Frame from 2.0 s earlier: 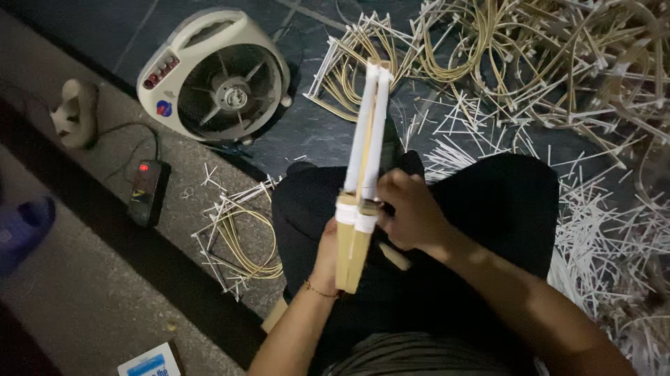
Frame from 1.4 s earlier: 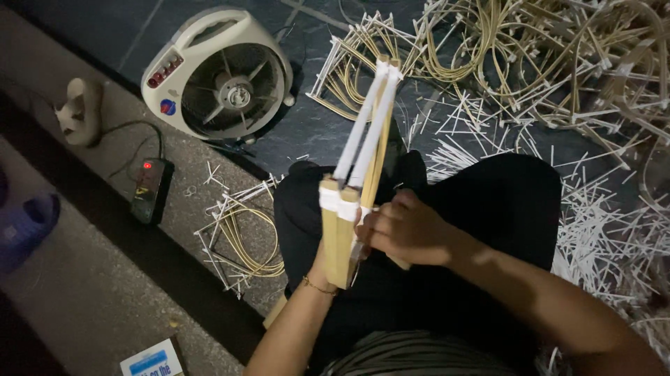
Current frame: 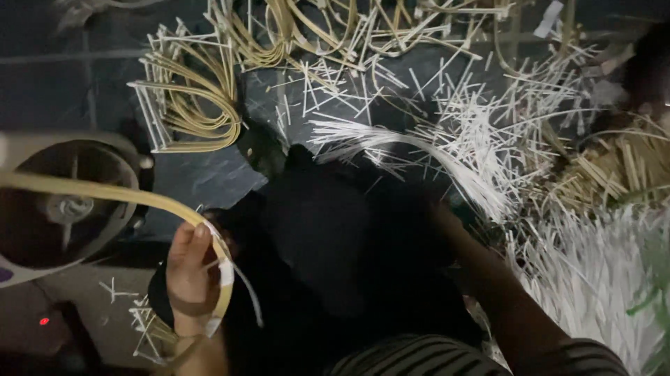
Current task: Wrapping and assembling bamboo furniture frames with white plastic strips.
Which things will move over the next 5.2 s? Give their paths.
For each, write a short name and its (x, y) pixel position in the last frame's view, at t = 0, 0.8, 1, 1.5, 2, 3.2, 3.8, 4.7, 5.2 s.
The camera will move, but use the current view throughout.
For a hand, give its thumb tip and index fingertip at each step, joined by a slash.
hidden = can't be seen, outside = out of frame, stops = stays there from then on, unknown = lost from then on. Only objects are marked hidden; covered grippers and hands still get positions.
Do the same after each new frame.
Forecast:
double bamboo arch frame with white bindings: (157, 209) (100, 345) (88, 345) (104, 340) (164, 302) (256, 225) (232, 289) hidden hidden
pair of U-shaped bamboo frames with white crossbars: (153, 334) (153, 334) (153, 334) (153, 334) (153, 334) (153, 334) (153, 334) (153, 334) (186, 337)
dark scissors with green handles: hidden (441, 197) (414, 247) (373, 255) (372, 257) hidden hidden hidden hidden
left hand: (203, 228)/(210, 225) (219, 258)/(219, 248) (228, 264)/(230, 253) (240, 270)/(239, 255) (247, 267)/(247, 260) (231, 271)/(211, 255) (106, 334)/(83, 318) (106, 351)/(105, 341) (210, 296)/(212, 300)
right hand: (463, 183)/(457, 182) (430, 210)/(423, 193) (409, 260)/(394, 214) (377, 282)/(363, 217) (390, 286)/(369, 221) (327, 250)/(309, 210) (318, 265)/(297, 230) (345, 84)/(355, 72) (323, 178)/(320, 161)

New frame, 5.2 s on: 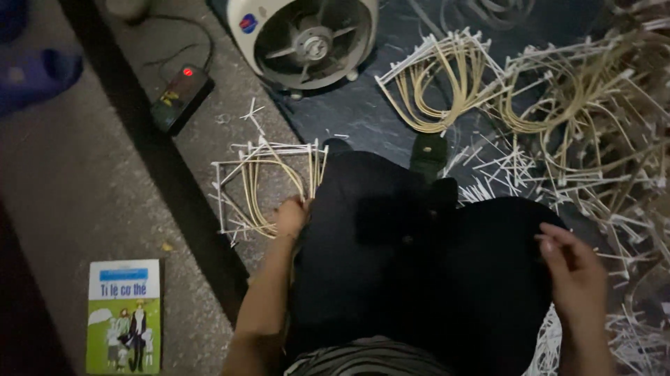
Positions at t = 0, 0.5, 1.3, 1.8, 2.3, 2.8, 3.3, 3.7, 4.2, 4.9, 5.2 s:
pair of U-shaped bamboo frames with white crossbars: (260, 201) (261, 156) (454, 260) (429, 248) (446, 258) (455, 248) (458, 230) stops
left hand: (310, 199)/(301, 202) (295, 221)/(288, 221) (440, 126)/(437, 114) (378, 208)/(382, 186) (391, 228)/(387, 208) (392, 241)/(383, 211) (386, 220)/(387, 193) (386, 218)/(391, 192) (391, 221)/(398, 195) stops
right hand: (547, 240)/(547, 229) (529, 249)/(548, 229) (557, 329)/(545, 320) (452, 313)/(478, 277) (521, 210)/(530, 196) (481, 289)/(498, 265) (505, 259)/(513, 235) (498, 262)/(505, 235) (494, 276)/(511, 241) stops

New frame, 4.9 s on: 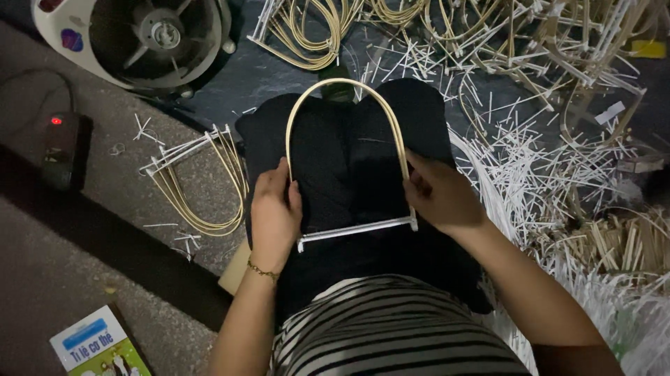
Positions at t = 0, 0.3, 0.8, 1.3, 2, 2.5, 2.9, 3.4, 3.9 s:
pair of U-shaped bamboo frames with white crossbars: (349, 164) (348, 160) (347, 161) (348, 167) (350, 117) (364, 160) (363, 171) stops
left hand: (293, 184)/(285, 158) (291, 183)/(284, 158) (293, 185)/(285, 161) (291, 189)/(283, 165) (288, 154)/(283, 135) (310, 168)/(307, 153) (321, 171)/(307, 142) (316, 168)/(310, 141) (324, 174)/(321, 149)
right hand: (405, 187)/(403, 149) (407, 187)/(408, 148) (404, 187)/(402, 148) (403, 195)/(402, 171) (412, 161)/(413, 140) (413, 181)/(419, 159) (398, 193)/(405, 156) (380, 186)/(387, 169) (387, 186)/(386, 170)

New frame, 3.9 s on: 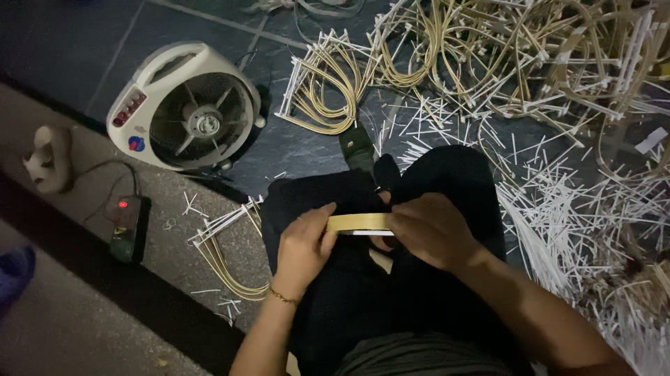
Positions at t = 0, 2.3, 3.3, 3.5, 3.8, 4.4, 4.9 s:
pair of U-shaped bamboo frames with white crossbars: (368, 223) (375, 255) (378, 220) (378, 220) (380, 218) (373, 220) (385, 225)
long white plastic strip: hidden (402, 136) (445, 167) (449, 198) (457, 264) (417, 290) (375, 180)
left hand: (336, 226)/(331, 204) (331, 266)/(328, 245) (358, 227)/(359, 205) (362, 221)/(361, 201) (366, 222)/(361, 193) (367, 224)/(368, 202) (369, 233)/(373, 213)
right hand: (394, 233)/(391, 219) (424, 133)/(413, 133) outside unknown

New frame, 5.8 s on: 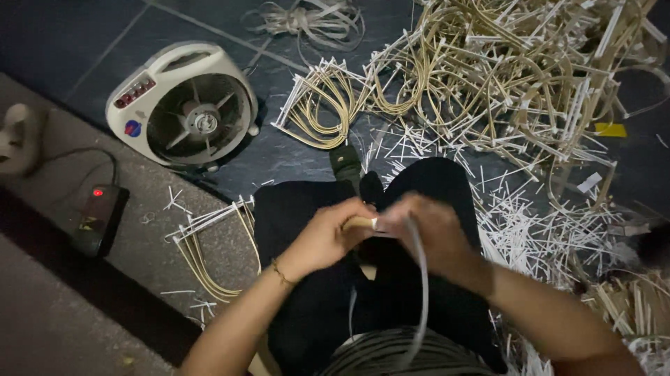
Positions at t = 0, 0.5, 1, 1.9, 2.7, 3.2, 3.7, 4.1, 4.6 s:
pair of U-shaped bamboo frames with white crossbars: (372, 225) (382, 230) (380, 232) (372, 236) (379, 237) (368, 235) (379, 238) (370, 240) (370, 236)
long white plastic strip: (421, 266) (384, 185) (385, 282) (366, 236) (389, 211) (386, 288) (375, 190) (371, 225) (363, 225)
left hand: (370, 235)/(374, 221) (368, 237)/(374, 219) (371, 243)/(371, 227) (367, 247)/(369, 234) (366, 247)/(373, 229) (366, 249)/(367, 234) (365, 239)/(366, 235) (366, 236)/(356, 245) (361, 225)/(358, 237)
right hand: (380, 226)/(387, 224) (404, 156)/(405, 162) (372, 278)/(369, 268) (372, 269)/(366, 259) (405, 195)/(409, 196) (370, 258)/(376, 256) (383, 184)/(383, 189) (375, 245)/(376, 248) (371, 265)/(361, 262)

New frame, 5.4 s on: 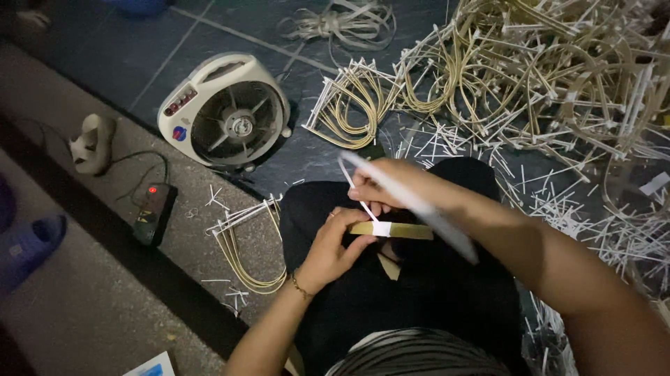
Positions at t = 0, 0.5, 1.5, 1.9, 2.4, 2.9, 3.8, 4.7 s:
long white plastic strip: (361, 178) (328, 154) (432, 242) (438, 179) (427, 211) (400, 226) (397, 222) (378, 200)
left hand: (373, 240)/(366, 218) (377, 239)/(376, 220) (381, 250)/(385, 234) (388, 252)/(388, 231) (382, 248)/(390, 238) (389, 248)/(393, 229) (396, 252)/(372, 230) (389, 236)/(373, 215)
right hand: (351, 195)/(358, 197) (359, 202)/(366, 205) (418, 238)/(418, 237) (407, 220)/(403, 225) (404, 257)/(409, 258) (416, 214)/(411, 212) (381, 221)/(385, 216) (393, 265)/(391, 259)

